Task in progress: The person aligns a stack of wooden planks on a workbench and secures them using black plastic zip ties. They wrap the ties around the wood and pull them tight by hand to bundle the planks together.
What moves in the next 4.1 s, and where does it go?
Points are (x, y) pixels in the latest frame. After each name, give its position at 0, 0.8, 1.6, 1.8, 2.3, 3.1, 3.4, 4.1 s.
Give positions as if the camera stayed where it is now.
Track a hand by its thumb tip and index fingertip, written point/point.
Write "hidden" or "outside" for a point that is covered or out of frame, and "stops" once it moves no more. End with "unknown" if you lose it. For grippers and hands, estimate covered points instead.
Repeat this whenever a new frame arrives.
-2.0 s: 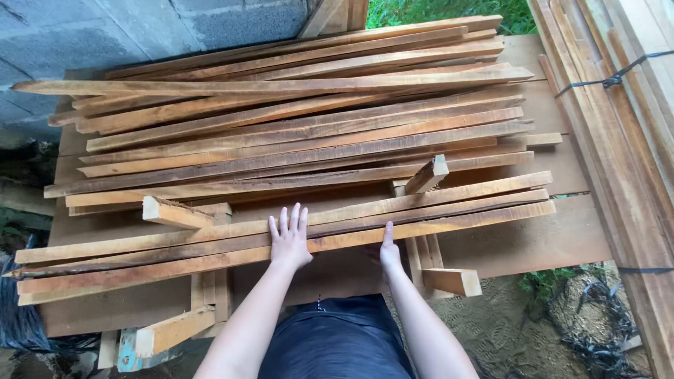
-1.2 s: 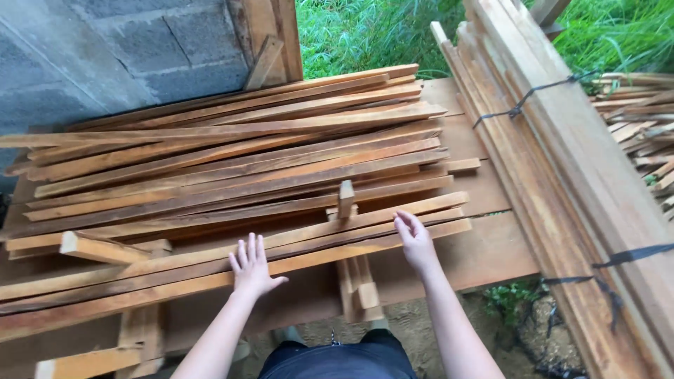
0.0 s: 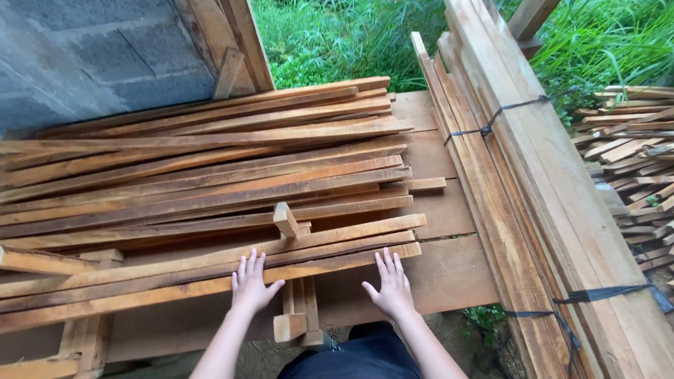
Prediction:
stack of long wooden planks: (179, 278) (207, 280) (208, 279) (208, 278) (202, 282) (204, 275) (211, 274) (202, 277)
left hand: (282, 283)/(260, 254) (343, 280)/(341, 235) (343, 283)/(331, 236) (334, 287)/(322, 243) (340, 285)/(324, 239) stops
right hand: (366, 285)/(380, 255) (416, 254)/(416, 242) (395, 233)/(400, 234) (374, 245)/(384, 242) (404, 252)/(405, 248) (409, 239)/(416, 232) (403, 251)/(405, 234) (402, 238)/(398, 242)

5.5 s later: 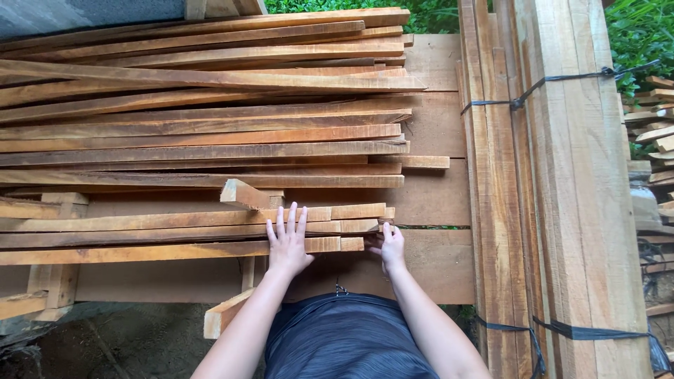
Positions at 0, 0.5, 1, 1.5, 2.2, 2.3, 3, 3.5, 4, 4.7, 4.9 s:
stack of long wooden planks: (153, 237) (152, 238) (151, 238) (151, 234) (161, 230) (160, 228) (165, 225) (156, 227) (157, 227) (164, 226) (161, 233)
left hand: (305, 256)/(303, 209) (303, 256)/(300, 207) (304, 256)/(299, 207) (305, 256)/(298, 207) (365, 218)/(352, 194) (368, 212)/(356, 190) (376, 206)/(370, 197) (379, 207)/(375, 198) (379, 213)/(372, 198) (365, 246)/(363, 210) (360, 238)/(361, 211)
right hand: (387, 222)/(383, 224) (378, 223)/(371, 227) (370, 232)/(367, 236) (383, 234)/(379, 229) (396, 189)/(379, 192) (397, 181)/(377, 189) (390, 173)/(369, 187) (380, 180)/(366, 186) (378, 187)/(366, 196) (376, 222)/(377, 215) (369, 226)/(375, 218)

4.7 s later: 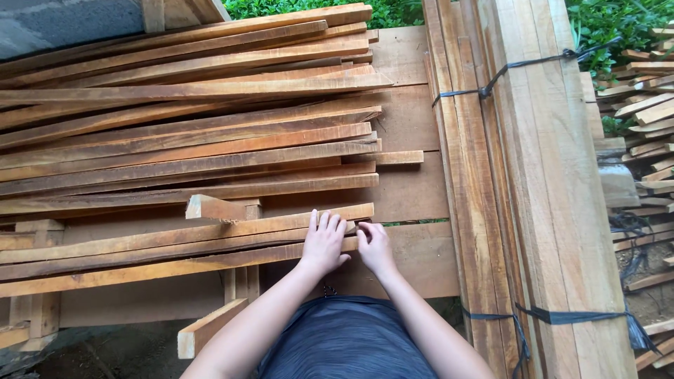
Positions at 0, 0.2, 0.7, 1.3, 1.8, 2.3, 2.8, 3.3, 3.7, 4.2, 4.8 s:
left hand: (345, 259)/(341, 223) (341, 250)/(340, 223) (358, 249)/(357, 220) (352, 261)/(354, 211) (342, 264)/(337, 216) (343, 264)/(340, 216) (343, 263)/(342, 216) (343, 263)/(345, 217) (344, 268)/(343, 220) (336, 263)/(339, 223) (336, 262)/(338, 226)
right hand: (356, 234)/(357, 226) (349, 238)/(355, 229) (379, 221)/(379, 219) (379, 192)/(373, 198) (374, 187)/(364, 201) (376, 184)/(359, 208) (369, 189)/(356, 205) (379, 198)/(359, 216) (382, 199)/(359, 211) (364, 247)/(374, 234) (373, 241)/(374, 237)

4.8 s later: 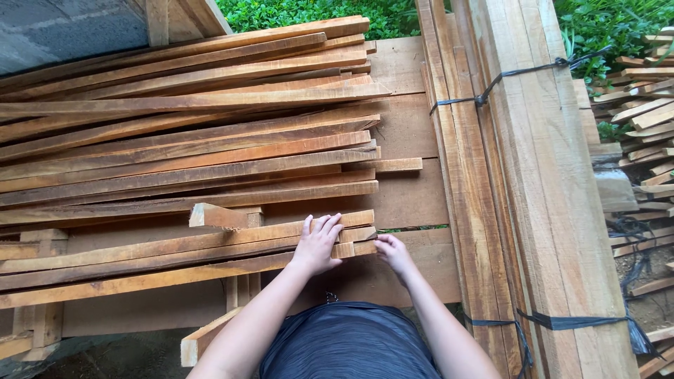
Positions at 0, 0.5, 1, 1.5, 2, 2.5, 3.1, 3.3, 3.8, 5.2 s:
stack of long wooden planks: (137, 263) (141, 266) (140, 266) (138, 264) (142, 268) (147, 262) (151, 264) (143, 264) stops
left hand: (338, 262)/(339, 227) (337, 264)/(339, 222) (341, 267)/(336, 215) (323, 263)/(314, 213) (367, 251)/(355, 205) (345, 261)/(337, 208) (345, 261)/(338, 211) (344, 263)/(337, 213) (342, 261)/(336, 211) (347, 261)/(341, 207)
right hand: (374, 241)/(376, 236) (397, 188)/(372, 191) (369, 200)/(355, 206) (362, 197)/(356, 203) (372, 182)/(373, 191) (356, 179)/(359, 200) (354, 186)/(343, 196) (355, 187)/(344, 195) (374, 193)/(360, 202) (395, 199)/(377, 206)

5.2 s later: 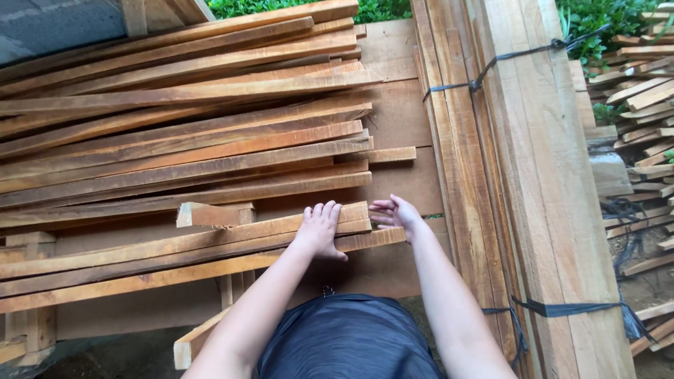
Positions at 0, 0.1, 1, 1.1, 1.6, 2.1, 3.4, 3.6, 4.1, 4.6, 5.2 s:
stack of long wooden planks: (132, 266) (131, 266) (129, 268) (128, 268) (126, 267) (114, 275) (96, 277) (109, 275) (105, 273) (107, 269) (6, 294)
left hand: (344, 260)/(337, 205) (347, 259)/(337, 205) (347, 257)/(340, 206) (347, 258)/(339, 206) (350, 254)/(337, 198) (267, 244)/(267, 227) (132, 291)/(110, 249) (120, 295)/(102, 251) (114, 294)/(101, 249) (113, 280)/(110, 246) outside
right hand: (393, 194)/(374, 201) (384, 195)/(367, 203) (368, 191)/(350, 192) (371, 187)/(352, 185) (359, 179)/(359, 182) (266, 237)/(267, 218) (147, 264)/(165, 235) (129, 287)/(147, 242) (129, 295)/(121, 247) (134, 289)/(128, 243) outside

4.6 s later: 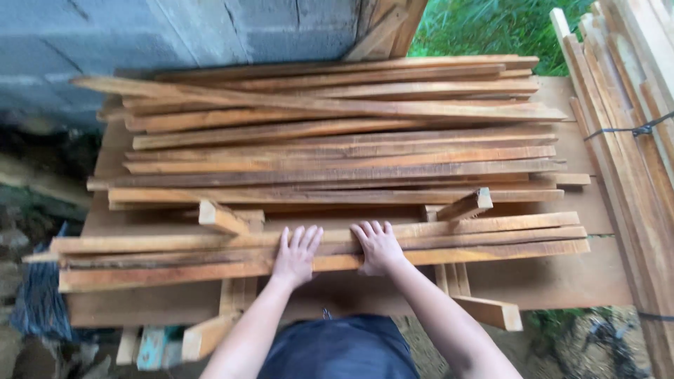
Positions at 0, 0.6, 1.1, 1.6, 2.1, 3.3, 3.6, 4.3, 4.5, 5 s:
stack of long wooden planks: (326, 249) (303, 252) (261, 273) (246, 272) (248, 274) (320, 255) (332, 255) (335, 251) (333, 251) (326, 252)
left hand: (309, 265)/(320, 230) (243, 246)/(222, 228) (142, 270)/(175, 289) (144, 273)/(175, 282) (144, 278)/(172, 275) (286, 264)/(298, 284) (262, 240)/(268, 263) (263, 235)/(274, 260) (280, 242)/(275, 265) (290, 270)/(276, 239)
right hand: (362, 271)/(354, 226) (265, 268)/(258, 254) (153, 271)/(198, 258) (142, 272)/(180, 261) (142, 273)/(184, 261) (413, 266)/(406, 280) (450, 260)/(431, 260) (453, 246)/(429, 247) (402, 249)/(401, 263) (306, 276)/(310, 236)

